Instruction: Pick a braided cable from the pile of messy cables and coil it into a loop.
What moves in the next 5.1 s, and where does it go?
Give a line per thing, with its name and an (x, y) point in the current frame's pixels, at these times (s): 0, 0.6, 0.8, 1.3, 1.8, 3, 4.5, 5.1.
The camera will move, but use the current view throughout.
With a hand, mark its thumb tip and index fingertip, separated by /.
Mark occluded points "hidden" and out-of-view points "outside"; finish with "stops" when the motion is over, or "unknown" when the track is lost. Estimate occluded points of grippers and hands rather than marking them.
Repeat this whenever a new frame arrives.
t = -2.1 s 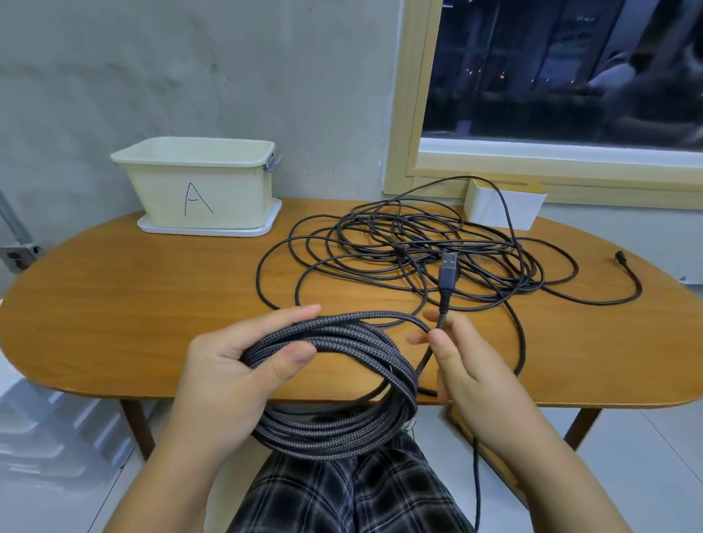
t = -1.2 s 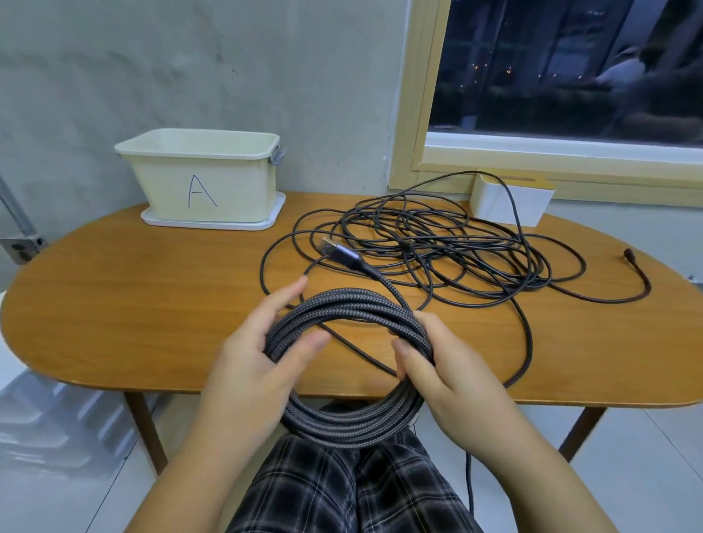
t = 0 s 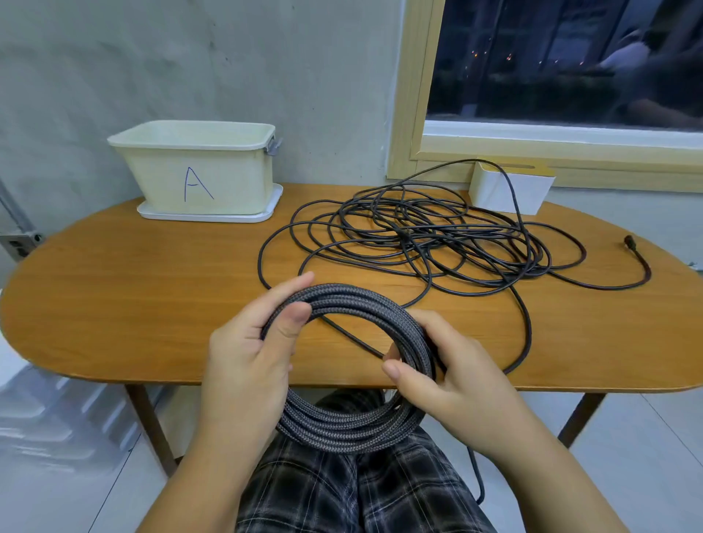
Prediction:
grey braided USB cable: (349, 367) (359, 399) (366, 406) (361, 388) (364, 362) (353, 386) (363, 416) (365, 401)
left hand: (307, 309)/(319, 265) (378, 381)/(379, 308) (396, 390)/(394, 308) (364, 351)/(371, 297) (315, 320)/(332, 278) (334, 330)/(352, 304) (401, 404)/(401, 334) (379, 385)/(382, 330)
right hand: (383, 369)/(374, 328) (375, 386)/(351, 342) (378, 399)/(367, 339) (380, 387)/(387, 333) (409, 351)/(400, 334) (379, 368)/(388, 364) (363, 388)/(345, 329) (444, 309)/(438, 309)

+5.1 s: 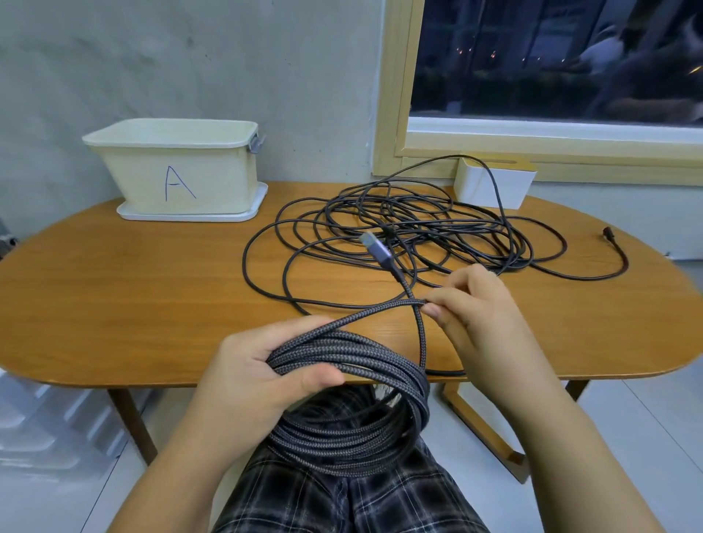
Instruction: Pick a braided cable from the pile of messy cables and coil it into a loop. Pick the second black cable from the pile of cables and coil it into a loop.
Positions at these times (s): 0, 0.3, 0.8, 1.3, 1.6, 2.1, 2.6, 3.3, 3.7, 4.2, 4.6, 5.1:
grey braided USB cable: (347, 396) (346, 389) (333, 359) (323, 368) (303, 354) (236, 365) (183, 333) (150, 321) (128, 303) (120, 265) (89, 250) (94, 251)
left hand: (356, 378)/(360, 324) (341, 366)/(355, 309) (324, 312)/(316, 288) (311, 320)/(308, 290) (286, 300)/(286, 286) (205, 299)/(197, 272) (126, 269)/(97, 218) (117, 262)/(117, 254) (166, 285)/(171, 251) (132, 264)/(137, 246) (106, 244)/(108, 223) (132, 261)/(100, 228)
right hand: (425, 302)/(420, 303) (386, 307)/(365, 303) (353, 333)/(342, 311) (352, 356)/(350, 321) (340, 343)/(366, 330) (298, 328)/(311, 331) (203, 292)/(225, 282) (182, 263)/(183, 269) (163, 257)/(161, 263) (217, 266)/(207, 251) (225, 260)/(217, 248) (248, 251)/(237, 253)

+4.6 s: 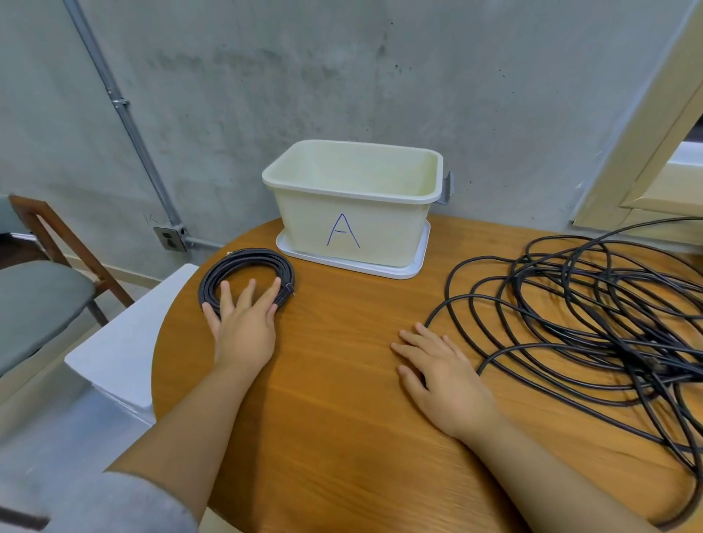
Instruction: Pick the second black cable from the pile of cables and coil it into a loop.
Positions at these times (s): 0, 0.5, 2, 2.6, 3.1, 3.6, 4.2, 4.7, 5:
smooth black cable: (599, 339) (599, 339) (627, 353) (639, 350) (643, 362) (635, 351) (664, 341) (700, 372) outside
left hand: (270, 299)/(273, 272) (297, 336)/(271, 294) (478, 376)/(486, 335) (477, 378)/(483, 337) (661, 381)/(609, 351) (584, 355)/(583, 353) (622, 269)/(646, 216) (675, 179)/outside (619, 371)/(674, 360)
right hand: (399, 359)/(387, 332) (430, 357)/(413, 350) (633, 356)/(625, 338) outside/(700, 339) (658, 467)/(630, 415) outside outside outside outside

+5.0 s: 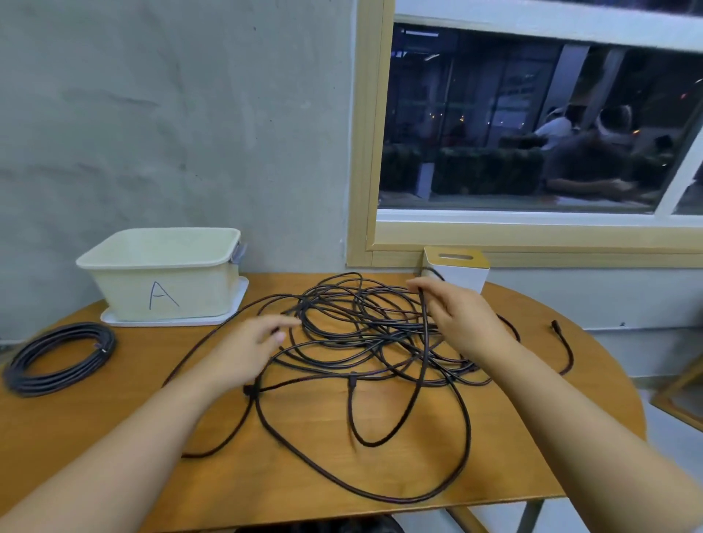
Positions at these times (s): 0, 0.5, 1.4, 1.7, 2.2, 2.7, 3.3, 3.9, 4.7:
smooth black cable: (379, 339) (385, 330) (367, 333) (335, 340) (296, 357) (314, 361) (306, 360) (313, 381) (314, 325)
left hand: (284, 330)/(306, 319) (319, 380)/(326, 378) (298, 322)/(311, 312) (257, 333)/(265, 312) (257, 382)/(252, 335) (294, 386)/(321, 341) (304, 354)/(301, 349) (289, 370)/(289, 355) (299, 299)/(288, 312)
right hand: (426, 290)/(405, 277) (454, 255)/(450, 248) (406, 326)/(403, 338) (351, 364)/(342, 381) (329, 373)/(322, 348) (319, 385)/(305, 357) (319, 371)/(306, 360) (342, 372)/(327, 372) (353, 335)/(344, 319)

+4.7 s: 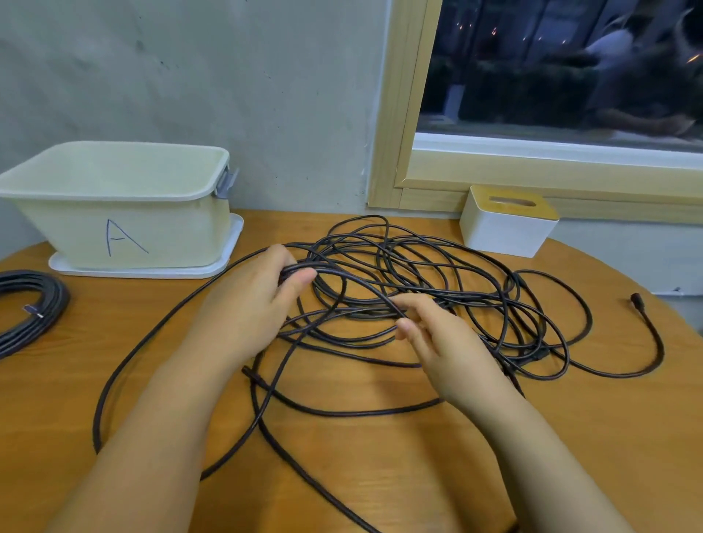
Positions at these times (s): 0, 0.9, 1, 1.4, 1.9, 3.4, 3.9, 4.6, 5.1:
smooth black cable: (335, 302) (339, 244) (335, 245) (331, 242) (338, 258) (348, 260) (345, 252) (360, 243) (356, 235)
left hand: (314, 264)/(297, 282) (327, 227)/(332, 233) (327, 223)/(332, 230) (328, 202)/(339, 223) (323, 213)/(339, 228) (345, 218)/(361, 215) (325, 207)/(342, 210) (322, 229)/(330, 238) (334, 238)/(331, 236)
right hand: (394, 320)/(379, 293) (366, 235)/(353, 222) (359, 234)/(346, 223) (350, 225)/(347, 218) (368, 220)/(359, 235) (353, 226)/(336, 218) (365, 219)/(353, 226) (396, 213)/(387, 216) (389, 209)/(374, 216)

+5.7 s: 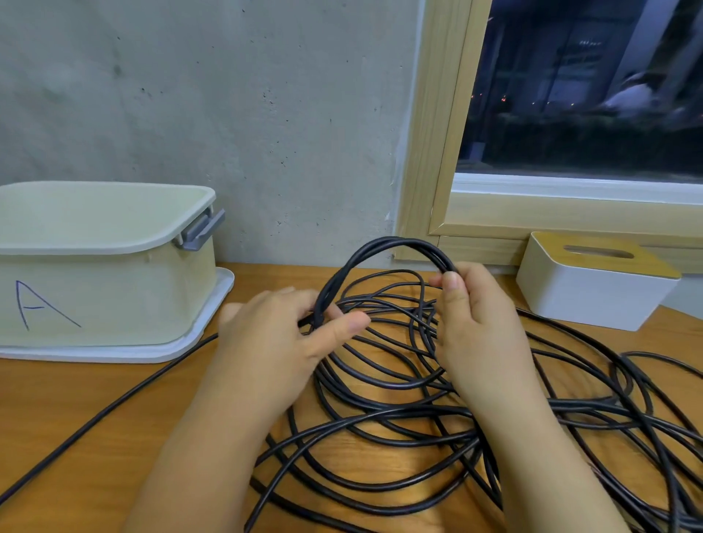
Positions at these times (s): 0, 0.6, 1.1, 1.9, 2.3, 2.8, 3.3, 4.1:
smooth black cable: (384, 319) (364, 365) (338, 334) (352, 335) (328, 309) (335, 311) (360, 334) (366, 347)
left hand: (369, 309)/(349, 323) (341, 261)/(360, 322) (310, 242)/(344, 251) (351, 267)/(372, 256) (279, 225)/(307, 229) (285, 228)/(316, 227) (346, 259)/(369, 238) (350, 261)/(364, 255)
right hand: (446, 268)/(422, 276) (391, 297)/(376, 320) (369, 308)/(368, 264) (366, 312)/(362, 272) (389, 294)/(383, 289) (407, 272)/(377, 273) (404, 279)/(371, 269) (391, 295)/(360, 263)

